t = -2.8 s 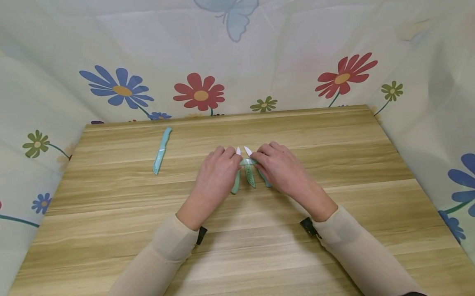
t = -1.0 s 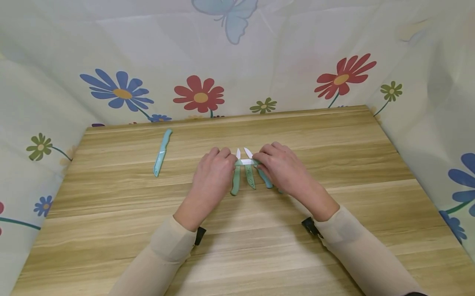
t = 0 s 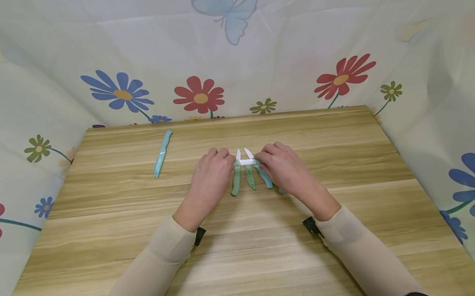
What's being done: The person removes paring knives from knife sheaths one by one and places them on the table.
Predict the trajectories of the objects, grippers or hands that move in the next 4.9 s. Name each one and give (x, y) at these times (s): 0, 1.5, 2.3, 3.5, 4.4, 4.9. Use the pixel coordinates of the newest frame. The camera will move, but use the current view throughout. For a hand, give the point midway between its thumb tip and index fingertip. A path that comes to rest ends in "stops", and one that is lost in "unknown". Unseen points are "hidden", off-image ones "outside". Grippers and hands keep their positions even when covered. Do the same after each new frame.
green-handled paring knife: (240, 163) (236, 162) (234, 162) (224, 158) (209, 157) (209, 158)
green knife sheath: (258, 162) (260, 161) (262, 160) (262, 159) (233, 159) (224, 161)
left hand: (228, 164) (223, 164) (220, 163) (212, 161) (201, 165) (200, 167)
right hand: (252, 162) (255, 161) (258, 159) (256, 160) (230, 162) (224, 167)

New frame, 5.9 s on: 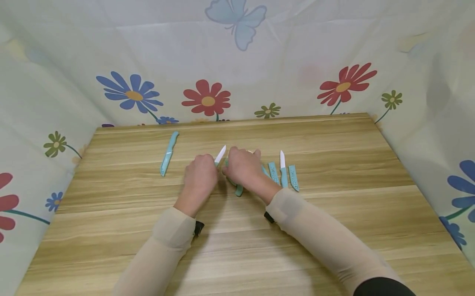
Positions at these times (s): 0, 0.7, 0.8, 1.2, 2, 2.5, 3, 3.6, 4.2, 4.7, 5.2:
green knife sheath: (226, 163) (226, 164) (226, 165) hidden hidden hidden hidden hidden hidden (229, 180) (230, 173)
left hand: (209, 170) (212, 166) (212, 166) (213, 166) (215, 167) (215, 167) (215, 168) (216, 168) (211, 162) (207, 160) (199, 154)

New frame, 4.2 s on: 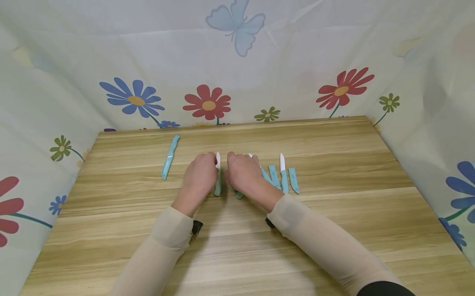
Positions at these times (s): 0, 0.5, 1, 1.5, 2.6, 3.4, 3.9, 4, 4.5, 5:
blue-handled paring knife: (171, 150) (171, 150) (171, 150) (171, 150) (180, 137) (180, 137) (179, 158) (180, 158) (184, 160) (186, 161)
blue knife sheath: (166, 168) (166, 168) (166, 168) hidden (167, 172) (171, 169) (179, 171) (182, 171) (189, 172) (188, 171)
left hand: (212, 165) (208, 163) (200, 157) (186, 151) (173, 142) (172, 143) (173, 148) (173, 149) (172, 154) (172, 154)
right hand: (225, 169) (225, 168) (225, 168) (232, 171) (234, 179) (217, 173) (206, 173) (204, 173) (193, 180) (193, 179)

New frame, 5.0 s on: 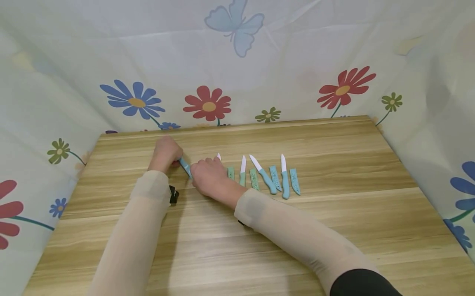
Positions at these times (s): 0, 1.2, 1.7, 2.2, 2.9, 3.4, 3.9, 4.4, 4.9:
blue-handled paring knife: (183, 163) (187, 154) (198, 151) (208, 151) (226, 158) (238, 163) stops
blue knife sheath: (189, 172) (198, 164) (212, 159) (223, 158) (245, 159) (256, 162) (260, 164) stops
left hand: (172, 155) (174, 146) (179, 138) (187, 141) (203, 152) (213, 158) (218, 162) (217, 161) (223, 155)
right hand: (193, 180) (205, 171) (217, 167) (227, 162) (247, 161) (258, 163) (262, 164) stops

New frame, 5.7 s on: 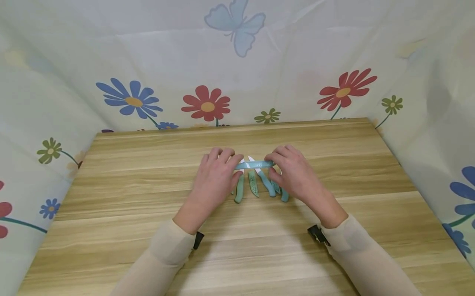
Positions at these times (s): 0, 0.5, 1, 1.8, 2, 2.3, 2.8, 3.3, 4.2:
blue knife sheath: (261, 164) (261, 164) (261, 165) (258, 168) (257, 170) stops
left hand: (238, 165) (235, 167) (235, 167) (236, 169) (237, 170) (238, 172) stops
right hand: (262, 165) (261, 165) (262, 165) (252, 166) (251, 168) (251, 171) stops

